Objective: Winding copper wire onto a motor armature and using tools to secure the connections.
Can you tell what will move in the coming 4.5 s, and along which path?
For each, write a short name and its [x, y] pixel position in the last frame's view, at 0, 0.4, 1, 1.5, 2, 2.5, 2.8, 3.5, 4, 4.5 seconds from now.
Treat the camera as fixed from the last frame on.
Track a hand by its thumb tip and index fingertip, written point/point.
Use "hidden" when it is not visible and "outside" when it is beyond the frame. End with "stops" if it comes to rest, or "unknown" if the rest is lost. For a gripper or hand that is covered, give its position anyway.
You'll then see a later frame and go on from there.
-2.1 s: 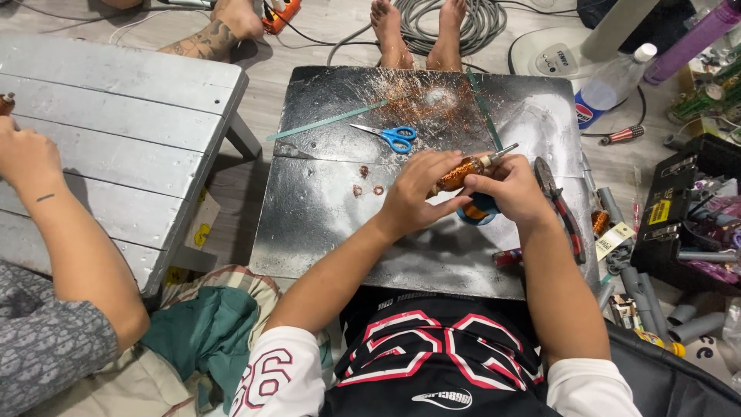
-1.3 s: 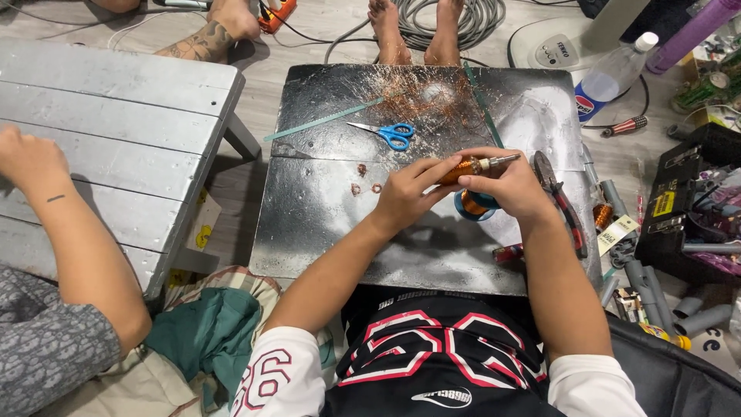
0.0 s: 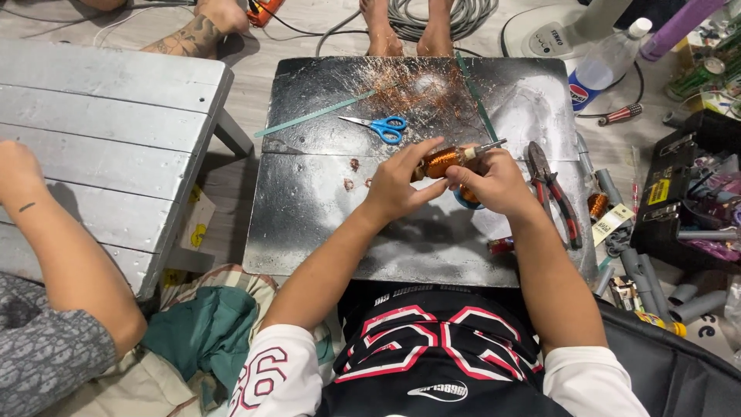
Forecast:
copper-wound motor armature: [442, 162] [439, 169] [424, 152] [435, 157] [416, 140] [421, 149] [422, 152] [441, 159] [440, 167] [436, 170]
left hand: [451, 181]/[442, 138] [448, 183]/[445, 147] [437, 161]/[424, 139] [438, 166]/[436, 140] [413, 145]/[417, 128] [428, 160]/[420, 131] [439, 170]/[423, 132] [439, 165]/[444, 152] [442, 174]/[440, 146] [447, 184]/[434, 161]
right hand: [446, 171]/[452, 174] [445, 178]/[454, 183] [444, 173]/[445, 169] [440, 173]/[449, 178] [444, 170]/[441, 165] [452, 173]/[447, 171] [453, 175]/[442, 170] [446, 156]/[452, 176] [448, 160]/[450, 175] [448, 170]/[449, 167]

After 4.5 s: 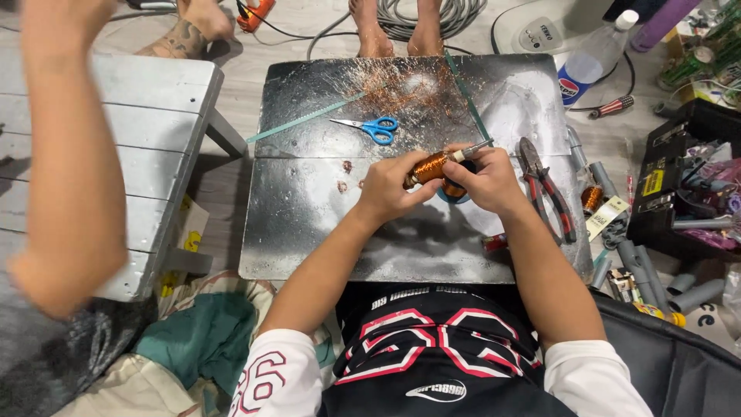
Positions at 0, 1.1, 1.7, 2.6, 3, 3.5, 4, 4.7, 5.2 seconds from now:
copper-wound motor armature: [432, 168] [438, 160] [436, 162] [437, 158] [434, 159] [438, 158] [430, 163] [410, 153] [407, 153]
left hand: [443, 182]/[429, 159] [432, 166]/[431, 144] [435, 173]/[432, 141] [435, 170]/[442, 155] [431, 165]/[442, 160] [425, 158]/[433, 149] [427, 165]/[429, 141] [420, 168]/[418, 130] [416, 168]/[415, 129]
right hand: [444, 168]/[445, 165] [445, 174]/[464, 111] [440, 175]/[465, 110] [447, 174]/[466, 112] [450, 172]/[470, 112] [451, 157]/[451, 134] [462, 151]/[449, 134] [461, 163]/[443, 133] [451, 152]/[443, 137]

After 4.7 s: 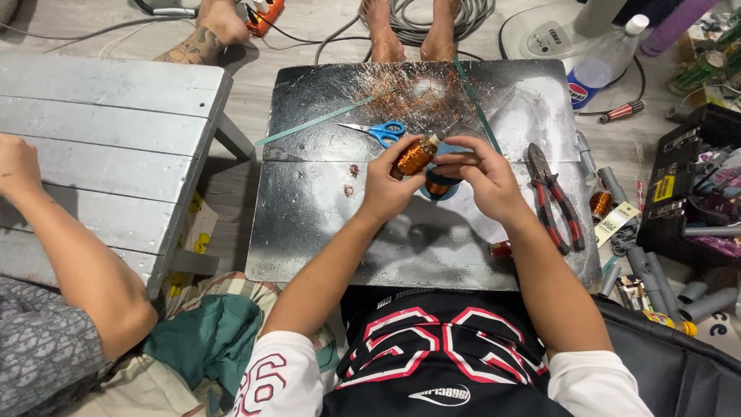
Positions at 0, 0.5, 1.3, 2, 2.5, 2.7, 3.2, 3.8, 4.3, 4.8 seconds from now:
left hand: [425, 172]/[422, 135] [421, 173]/[420, 134] [425, 174]/[431, 139] [427, 182]/[437, 147] [429, 182]/[435, 143] [428, 180]/[428, 139] [421, 176]/[416, 134] [422, 183]/[415, 138] [416, 187]/[417, 143] [417, 180]/[427, 144]
right hand: [466, 168]/[448, 138] [455, 157]/[447, 142] [454, 146]/[457, 145] [489, 142]/[486, 147] [485, 133]/[480, 139] [478, 136]/[474, 135] [419, 176]/[428, 140] [444, 154]/[434, 152] [443, 155]/[441, 144] [460, 158]/[456, 154]

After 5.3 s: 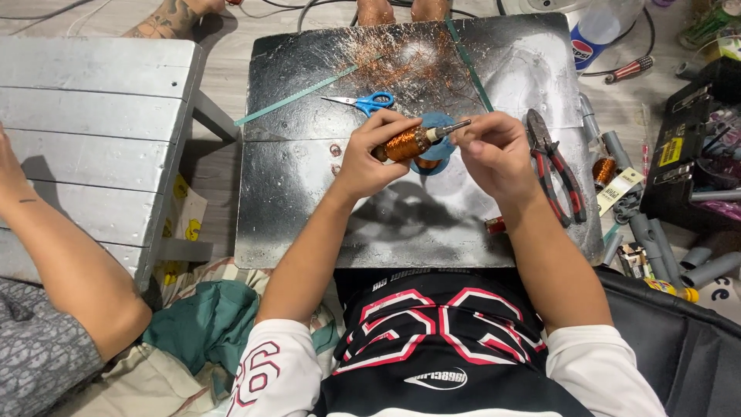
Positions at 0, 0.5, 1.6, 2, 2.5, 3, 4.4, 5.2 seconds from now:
copper-wound motor armature: [406, 144] [414, 147] [404, 130] [397, 123] [388, 122] [396, 133] [388, 126] [403, 132]
left hand: [407, 157]/[420, 118] [413, 142]/[422, 124] [403, 132]/[409, 103] [398, 131]/[399, 96] [402, 140]/[398, 94] [413, 161]/[413, 111] [394, 154]/[403, 106] [400, 147]/[413, 108]
right hand: [470, 147]/[471, 132] [492, 122]/[504, 117] [451, 155]/[463, 126] [428, 158]/[420, 155] [460, 135]/[436, 121] [431, 130]/[425, 124] [527, 93]/[527, 92] [525, 122]/[531, 108]

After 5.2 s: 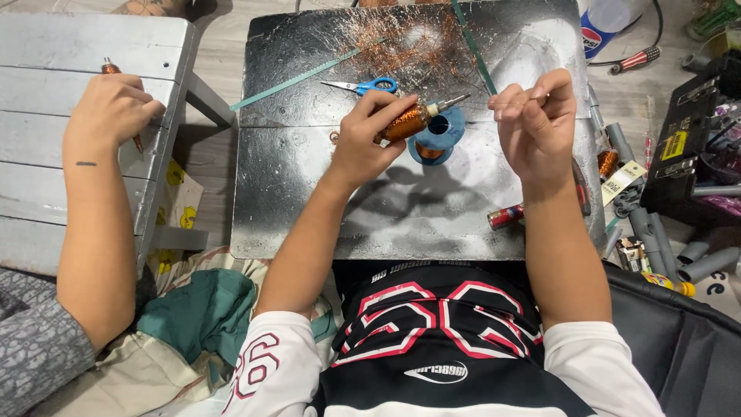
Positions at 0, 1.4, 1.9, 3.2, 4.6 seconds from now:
copper-wound motor armature: [405, 122] [359, 198] [318, 214] [339, 170] [398, 121]
blue spool of copper wire: [435, 134] [436, 133] [469, 148] [494, 194] [494, 194]
left hand: [401, 137]/[416, 96] [358, 175]/[371, 182] [318, 191]/[317, 201] [353, 165]/[343, 143] [398, 137]/[406, 91]
right hand: [532, 112]/[538, 97] [436, 113]/[423, 102] [488, 139]/[484, 119] [443, 111]/[431, 100] [511, 112]/[508, 109]

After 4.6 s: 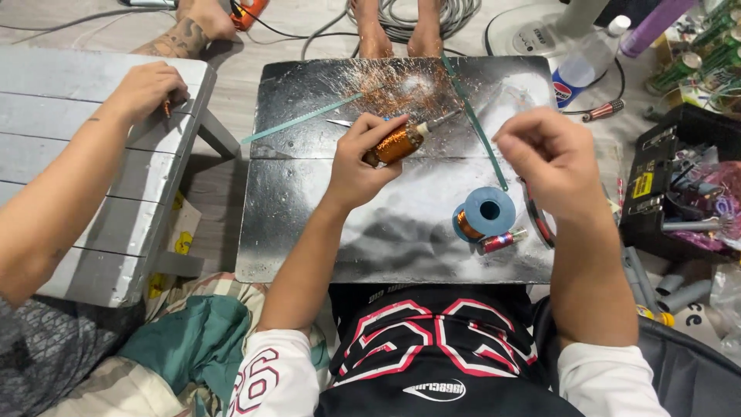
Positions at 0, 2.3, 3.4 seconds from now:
copper-wound motor armature: [397, 144] [350, 125] [365, 147]
left hand: [396, 158]/[405, 117] [360, 143]/[357, 93] [370, 168]/[377, 123]
right hand: [501, 140]/[499, 137] outside [676, 170]/[679, 155]

